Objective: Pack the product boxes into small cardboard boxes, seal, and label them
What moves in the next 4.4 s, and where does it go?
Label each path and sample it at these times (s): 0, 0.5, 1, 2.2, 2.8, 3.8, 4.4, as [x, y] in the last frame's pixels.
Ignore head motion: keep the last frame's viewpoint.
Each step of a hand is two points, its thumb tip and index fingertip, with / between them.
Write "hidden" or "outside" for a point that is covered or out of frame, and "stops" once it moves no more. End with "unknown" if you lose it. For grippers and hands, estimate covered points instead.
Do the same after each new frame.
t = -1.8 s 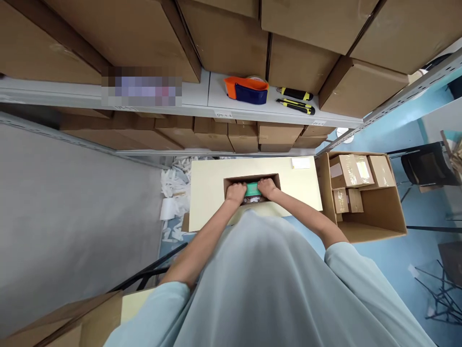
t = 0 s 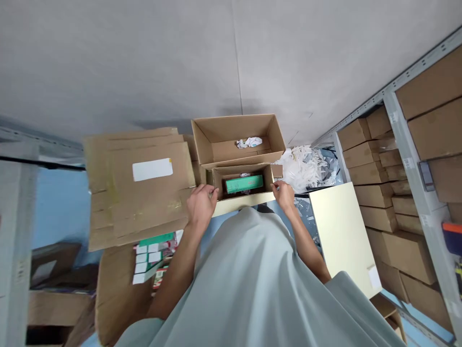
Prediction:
green product box: [244, 184] [243, 180] [243, 180] [243, 180] [243, 180] [321, 222] [355, 238]
small cardboard box with white label: [244, 181] [241, 178] [241, 178] [241, 178] [241, 178] [327, 223] [366, 240]
crumpled white paper wad: [254, 142] [247, 137] [248, 137] [252, 183] hidden [332, 239] [362, 254]
crumpled white paper wad: [242, 144] [242, 144] [242, 144] [241, 145] [245, 185] [305, 219] [338, 229]
left hand: [216, 191]/[216, 195] [228, 167]/[231, 157] [226, 164]/[232, 158] [225, 167]/[232, 158] [222, 167]/[225, 155] [310, 211]/[307, 209] [359, 225]/[355, 221]
right hand: [273, 185]/[272, 187] [253, 141]/[252, 136] [252, 137]/[255, 137] [237, 142]/[238, 140] [244, 183]/[245, 170] [341, 249]/[336, 250] [376, 258]/[373, 261]

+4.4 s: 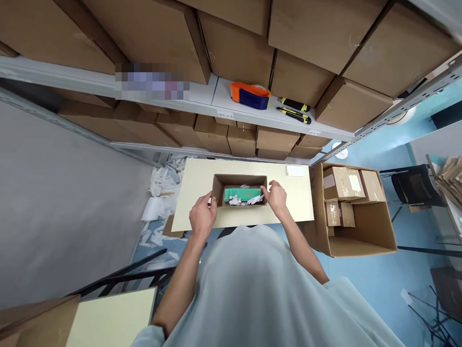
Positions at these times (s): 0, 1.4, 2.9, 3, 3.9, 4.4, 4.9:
orange and blue tape dispenser: [250, 95] [250, 95] [260, 159] [258, 164] [247, 200] [244, 189] [237, 187]
left hand: [214, 198]/[215, 194] [214, 188]/[217, 187] [238, 173]/[239, 152] [238, 173]/[237, 151] [226, 193]/[230, 195] [203, 188]/[204, 189] [213, 191]/[212, 192]
right hand: [263, 186]/[268, 186] [259, 190]/[261, 191] [252, 169]/[258, 161] [253, 175]/[259, 165] [245, 210]/[251, 195] [243, 194]/[257, 193] [235, 193]/[249, 190]

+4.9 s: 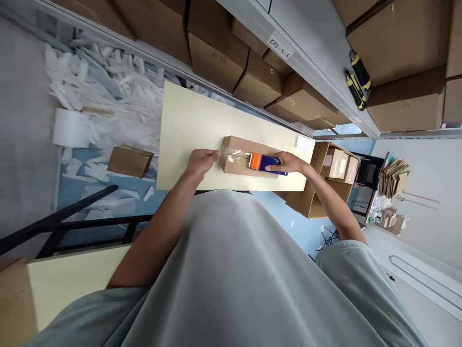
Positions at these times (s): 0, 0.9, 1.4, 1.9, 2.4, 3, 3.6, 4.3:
small cardboard box with white label: [247, 157] [251, 160] [249, 159] [248, 157] [256, 160] [256, 160] [256, 160] [260, 159]
orange and blue tape dispenser: [265, 163] [277, 169] [291, 168] [290, 163] [330, 49] [325, 47] stops
left hand: [222, 153]/[221, 154] [230, 151]/[232, 161] unknown
right hand: [263, 170]/[275, 167] [279, 179]/[286, 175] [291, 174]/[296, 171] [292, 170]/[294, 166] [335, 76]/[338, 64] [285, 151]/[279, 147] [283, 176]/[275, 171] [280, 165]/[277, 163]

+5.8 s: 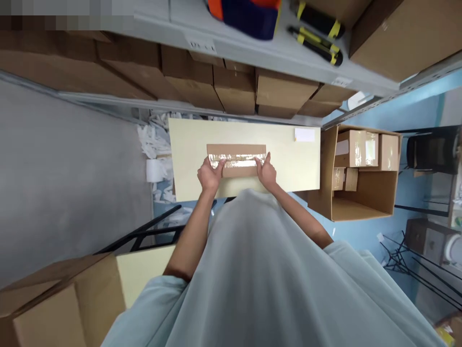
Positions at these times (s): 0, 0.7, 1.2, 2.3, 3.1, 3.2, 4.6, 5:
small cardboard box with white label: [236, 160] [234, 157] [222, 157] [223, 156] [223, 156] [223, 156] [219, 156] [224, 150]
orange and blue tape dispenser: [244, 15] [244, 15] [244, 15] [263, 173] [272, 187] [272, 188] [282, 173] [265, 180]
left hand: [223, 160]/[215, 159] [207, 174]/[208, 165] [193, 138]/[186, 117] [244, 189]/[239, 178] [252, 196]/[256, 193] [254, 195]/[256, 193] [241, 162]/[227, 166] [236, 162]/[211, 155]
right hand: [254, 157]/[266, 155] [252, 181]/[250, 179] [247, 89]/[267, 61] [266, 184]/[264, 173] [275, 196]/[278, 191] [276, 196]/[280, 192] [285, 178]/[285, 176] [272, 184]/[269, 185]

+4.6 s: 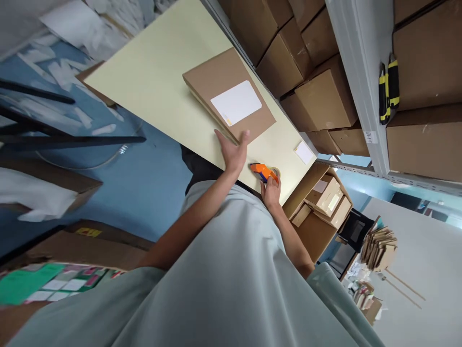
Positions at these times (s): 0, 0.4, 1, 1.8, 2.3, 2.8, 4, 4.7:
small cardboard box with white label: [230, 99] [241, 98] [244, 109] [247, 120] [258, 131] [258, 132] [254, 135] [282, 148]
orange and blue tape dispenser: [264, 173] [243, 167] [269, 159] [241, 166] [279, 173] [270, 172] [287, 162] [357, 72]
left hand: [240, 128]/[217, 120] [237, 123]/[214, 92] unknown
right hand: [263, 180]/[264, 178] [246, 176]/[242, 175] [271, 169]/[267, 166] [250, 176]/[245, 169] [282, 183]/[278, 177] [275, 181]/[270, 175] [279, 163]/[277, 163] [350, 88]/[354, 79]

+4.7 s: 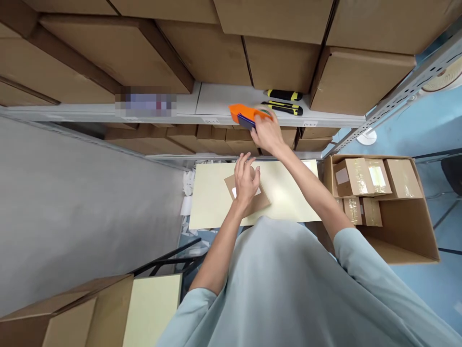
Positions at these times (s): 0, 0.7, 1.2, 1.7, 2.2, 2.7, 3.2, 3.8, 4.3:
small cardboard box with white label: [250, 193] [251, 192] [246, 196] [235, 189] [241, 194] [234, 201] stops
orange and blue tape dispenser: [249, 118] [241, 111] [241, 111] [241, 111] hidden hidden hidden hidden hidden
left hand: [257, 168]/[256, 159] [248, 175]/[242, 168] [247, 172]/[245, 176] [221, 191]/[223, 180] [220, 197]/[218, 194] [219, 199]/[216, 197] [255, 185]/[263, 185] stops
right hand: [252, 129]/[253, 120] [284, 183]/[284, 188] [279, 208]/[272, 209] [260, 202]/[267, 200] [271, 194]/[274, 196] [261, 197]/[264, 200] [260, 202]/[261, 204] stops

